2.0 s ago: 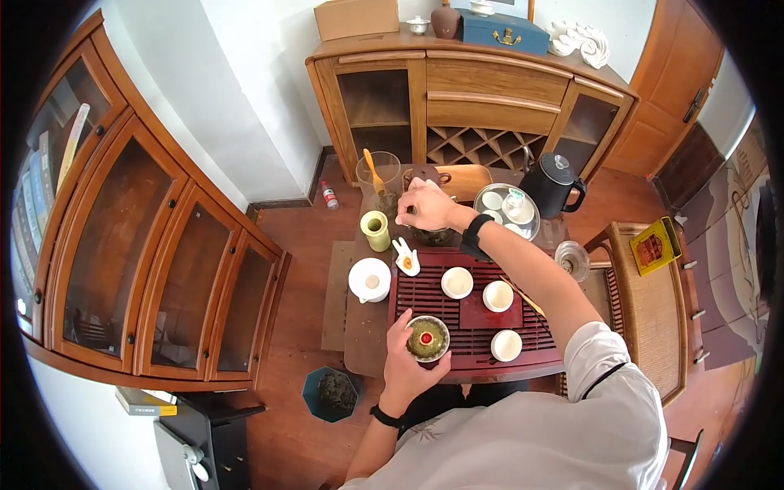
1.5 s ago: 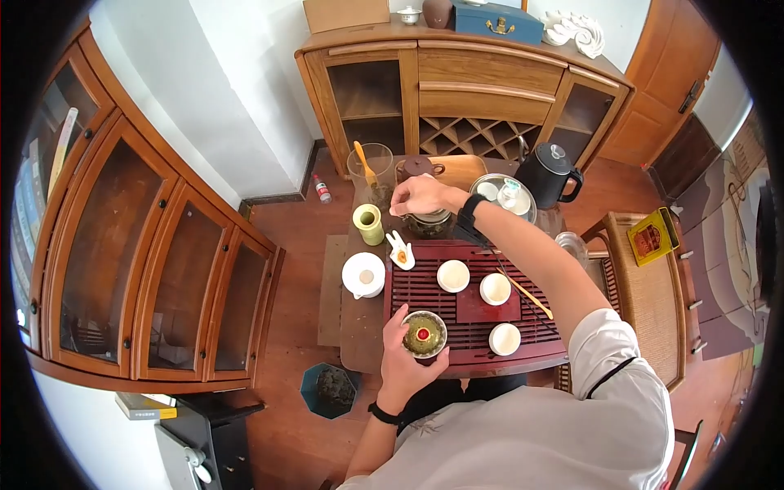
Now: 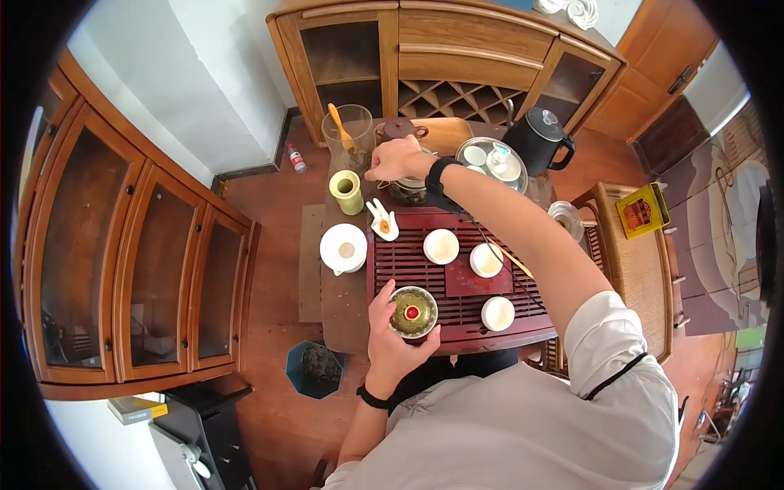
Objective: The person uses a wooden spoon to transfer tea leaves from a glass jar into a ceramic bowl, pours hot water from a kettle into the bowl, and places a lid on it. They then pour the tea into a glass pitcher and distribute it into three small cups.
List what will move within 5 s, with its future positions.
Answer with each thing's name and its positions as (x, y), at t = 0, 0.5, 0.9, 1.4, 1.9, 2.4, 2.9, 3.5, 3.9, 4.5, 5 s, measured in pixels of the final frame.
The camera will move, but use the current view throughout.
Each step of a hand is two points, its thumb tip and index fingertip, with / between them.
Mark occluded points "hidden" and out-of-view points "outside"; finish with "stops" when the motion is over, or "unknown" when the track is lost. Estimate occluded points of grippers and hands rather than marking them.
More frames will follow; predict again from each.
small white teacup: (486, 260) (486, 260) (486, 260) (486, 260) (486, 260) (486, 260) (486, 260) (485, 259) (499, 251) stops
left hand: (432, 327)/(393, 297) (433, 323)/(387, 298) (430, 320)/(382, 298) (425, 314)/(376, 296) (424, 314)/(375, 298) (426, 314)/(379, 297) stops
right hand: (370, 177)/(375, 173) (404, 139)/(407, 134) (521, 267)/(520, 257) (532, 316)/(540, 298) (490, 341)/(504, 292) (495, 328)/(503, 290) (498, 323)/(516, 278) (482, 279)/(490, 238) (495, 265)/(505, 232) (478, 271)/(485, 227) (446, 264)/(431, 239)

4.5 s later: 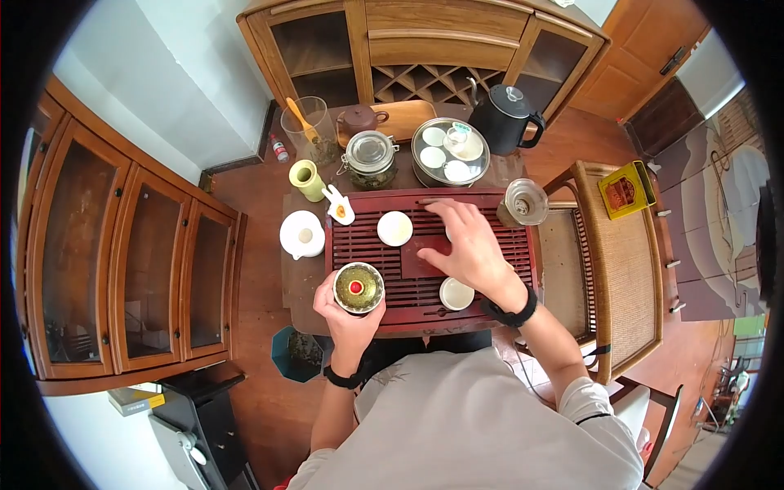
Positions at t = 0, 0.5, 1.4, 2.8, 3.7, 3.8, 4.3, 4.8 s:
small white teacup: (457, 293) (457, 293) (456, 293) (442, 276) stops
small white teacup: (394, 228) (392, 231) (408, 233) stops
folded brown tea cloth: (432, 201) (432, 201) (432, 201) (432, 201) (432, 201) (432, 201) (424, 197) (408, 190)
right hand: (428, 252)/(432, 207) (401, 245)/(385, 221) (452, 318)/(460, 274) (437, 299)/(454, 254) (475, 291)/(491, 264) (470, 290)/(482, 264) (456, 206)/(454, 199) (434, 202)/(430, 198)

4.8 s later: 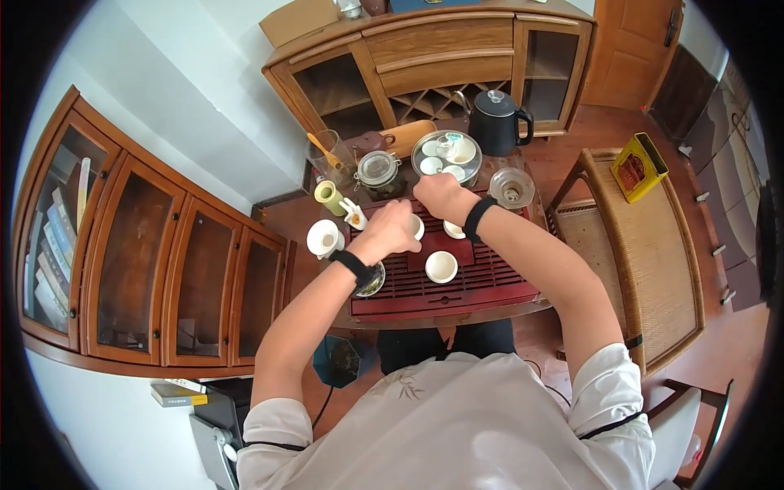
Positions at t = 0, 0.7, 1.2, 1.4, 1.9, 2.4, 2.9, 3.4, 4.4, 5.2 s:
small white teacup: (414, 228) (349, 227) (339, 231) (338, 236) (337, 237) (338, 239) (347, 239) (350, 233) (394, 238) (390, 237)
folded brown tea cloth: (418, 198) (405, 222) (399, 245) (398, 217) (401, 238) (399, 204) (413, 236) (410, 237) (428, 201) hidden
left hand: (412, 245)/(406, 216) (357, 245)/(344, 213) (349, 248)/(334, 215) (346, 253)/(332, 218) (345, 252)/(331, 218) (348, 255)/(333, 220) (354, 255)/(341, 218) (360, 250)/(347, 215) (396, 255)/(394, 223) (444, 284)/(440, 253)
right hand: (432, 203)/(429, 200) (398, 219)/(390, 209) (389, 245)/(392, 236) (388, 215)/(390, 206) (394, 241)/(396, 234) (393, 205)/(393, 203) (407, 232)/(402, 227) (407, 234)/(411, 231) (447, 201)/(446, 201) (425, 197)/(422, 198)

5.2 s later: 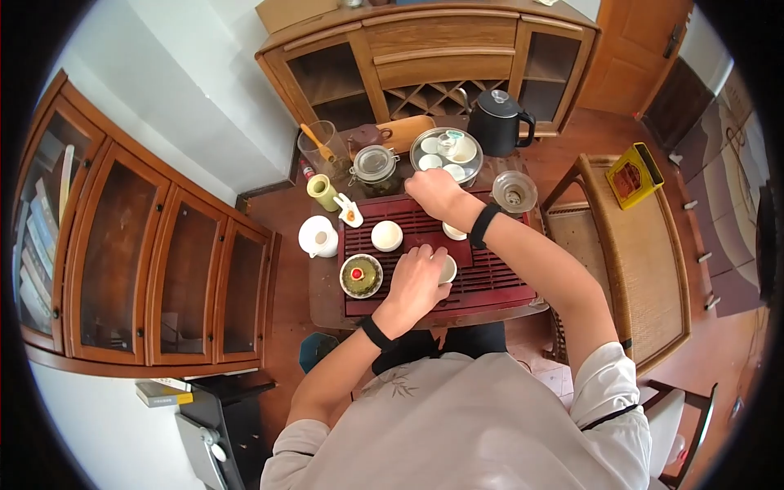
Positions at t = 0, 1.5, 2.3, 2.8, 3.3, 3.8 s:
small white teacup: (443, 268) (397, 322) (405, 322) (408, 317) (420, 285) (431, 272)
folded brown tea cloth: hidden (420, 250) (425, 283) (420, 260) (478, 268) (486, 271)
left hand: (442, 286)/(440, 255) (404, 336)/(388, 300) (411, 336)/(398, 301) (414, 329)/(402, 298) (421, 298)/(418, 265) (433, 287)/(430, 253)
right hand: (425, 196)/(421, 196) (430, 251)/(433, 250) (435, 276)/(433, 271) (435, 263)/(431, 259) (489, 270)/(488, 261) (495, 262)/(493, 242)

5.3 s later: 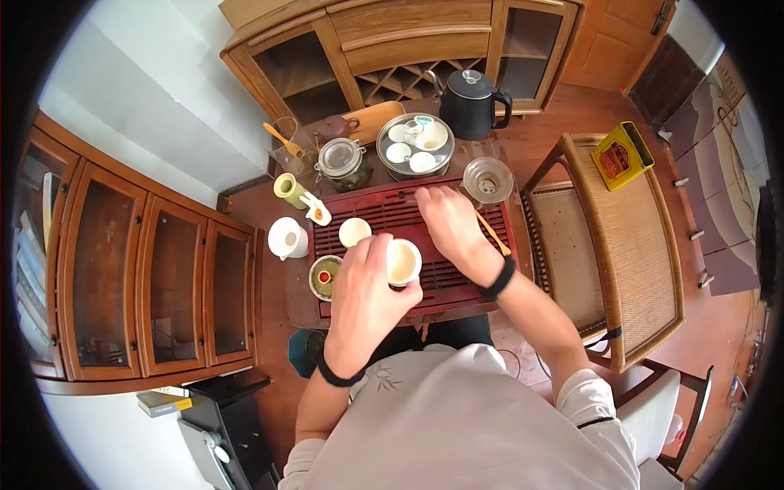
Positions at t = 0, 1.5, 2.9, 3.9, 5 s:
small white teacup: (399, 261) (381, 301) (394, 301) (393, 294) (437, 216)
folded brown tea cloth: (414, 200) (402, 228) (415, 235) (441, 248) (479, 280)
left hand: (407, 276)/(391, 246) (385, 314)/(367, 280) (398, 316)/(380, 280) (397, 306)/(379, 272) (445, 234)/(433, 202)
right hand: (432, 212)/(427, 205) (412, 223)/(408, 217) (424, 231)/(422, 228) (450, 253)/(452, 243) (485, 274)/(490, 278)

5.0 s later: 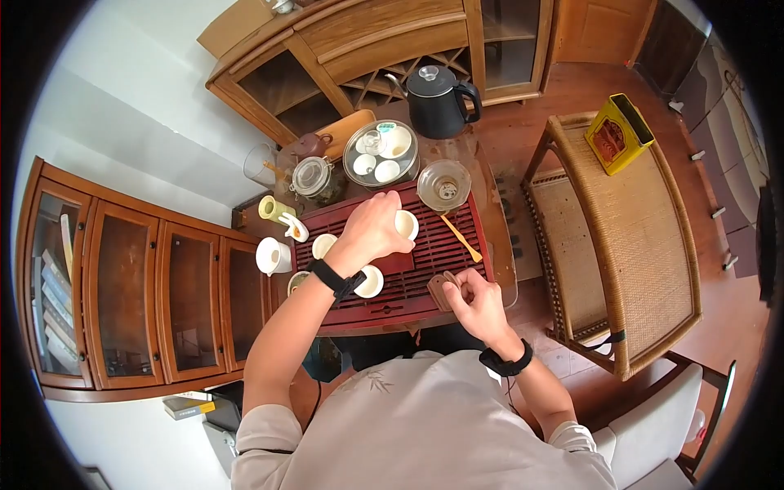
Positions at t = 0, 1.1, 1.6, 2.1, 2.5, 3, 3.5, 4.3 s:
folded brown tea cloth: (442, 290) (441, 287) (442, 280) (440, 284) (439, 285) (436, 285) (430, 284) (427, 281)
left hand: (406, 245)/(392, 213) (394, 246)/(382, 203) (361, 312)/(342, 326) (356, 320)/(336, 342) (363, 302)/(345, 324) (358, 305)/(340, 326) (358, 307)/(339, 326) unknown
right hand: (446, 284)/(456, 287) (446, 279)/(456, 286) (450, 272)/(456, 285) (453, 273)/(453, 287) (457, 281)/(451, 290) (455, 291)/(445, 292) (446, 289)/(441, 294) (443, 282)/(439, 289)

